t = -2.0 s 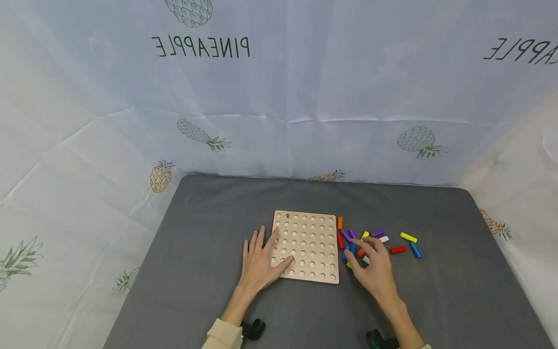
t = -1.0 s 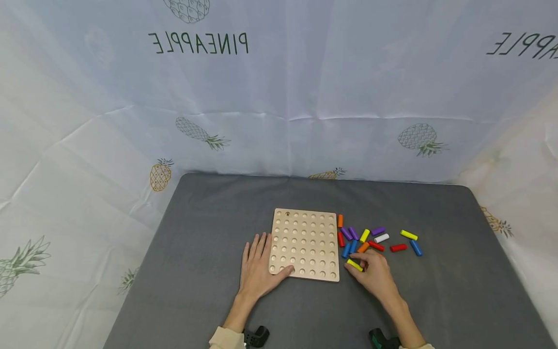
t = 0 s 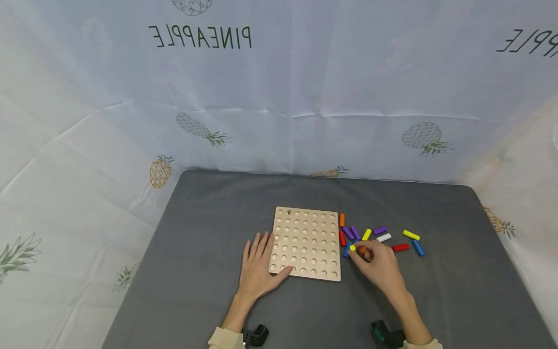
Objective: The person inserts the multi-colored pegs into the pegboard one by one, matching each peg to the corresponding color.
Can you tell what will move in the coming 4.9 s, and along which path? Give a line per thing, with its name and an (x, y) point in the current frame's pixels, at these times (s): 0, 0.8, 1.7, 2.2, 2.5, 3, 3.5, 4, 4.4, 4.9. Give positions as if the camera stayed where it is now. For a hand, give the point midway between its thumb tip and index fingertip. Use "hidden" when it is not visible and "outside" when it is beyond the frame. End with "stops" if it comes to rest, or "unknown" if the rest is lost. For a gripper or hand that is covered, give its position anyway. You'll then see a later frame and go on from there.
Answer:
yellow peg: (353, 249) (335, 224) (319, 210) stops
right hand: (354, 254) (335, 228) (319, 212) (315, 211) (315, 212) (316, 214) (316, 216) (314, 215) (315, 214) (321, 213)

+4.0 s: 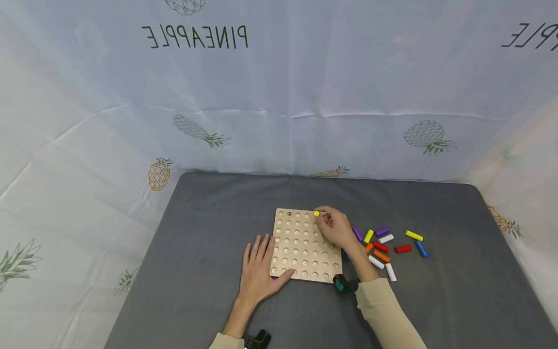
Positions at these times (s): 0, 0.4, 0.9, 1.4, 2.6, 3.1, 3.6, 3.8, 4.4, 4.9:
right hand: (315, 216) (315, 215) (322, 214) (344, 215) (373, 232) (371, 232) (370, 232) stops

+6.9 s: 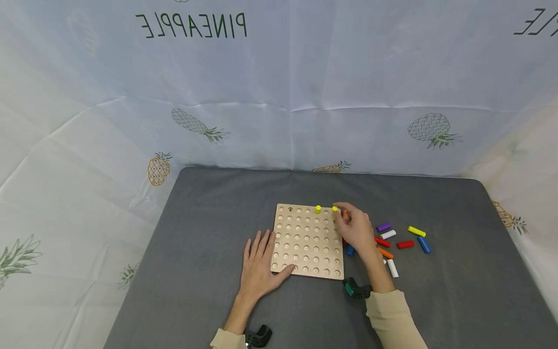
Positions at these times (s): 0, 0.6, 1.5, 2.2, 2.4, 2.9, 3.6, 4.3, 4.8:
right hand: (335, 210) (329, 209) (326, 211) (325, 212) (326, 211) (328, 210) (345, 209) (375, 216) (401, 221)

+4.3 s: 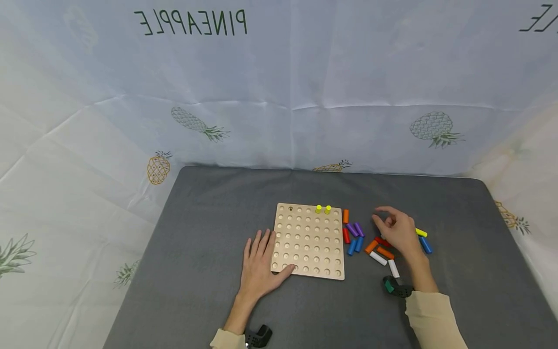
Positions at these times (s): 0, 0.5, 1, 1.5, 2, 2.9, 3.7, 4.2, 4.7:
yellow peg: (421, 233) (421, 233) (421, 233) (421, 233) (419, 232) (418, 231) (414, 222) (404, 216) (387, 213)
right hand: (376, 215) (402, 221) (417, 225) (420, 232) (416, 235) (417, 233) (417, 226) (407, 219) (389, 215)

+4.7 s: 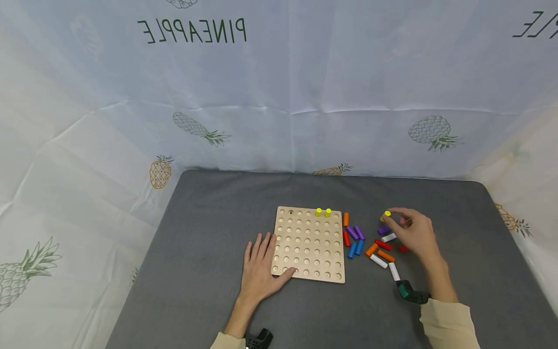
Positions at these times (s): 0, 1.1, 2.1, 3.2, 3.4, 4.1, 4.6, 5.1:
yellow peg: (386, 215) (344, 208) (338, 212) stops
right hand: (388, 218) (345, 210) (338, 214) (336, 215) (336, 215) (341, 217) (350, 224) (352, 230)

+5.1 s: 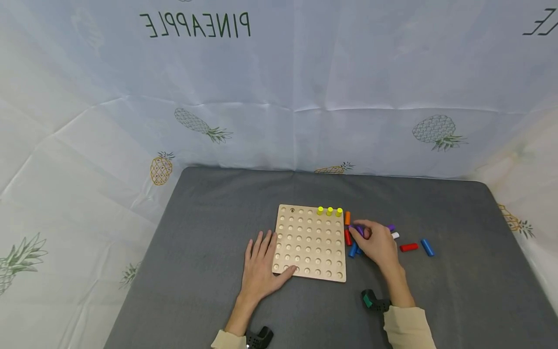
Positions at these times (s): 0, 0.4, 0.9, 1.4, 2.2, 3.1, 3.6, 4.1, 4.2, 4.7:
purple peg: (353, 231) (354, 231) (354, 230) (356, 228) (356, 226) (358, 222) (351, 216) (341, 216) (338, 217) (327, 218)
right hand: (354, 229) (353, 230) (354, 230) (354, 228) (354, 227) (356, 223) (351, 220) (341, 219) (338, 219) (326, 221)

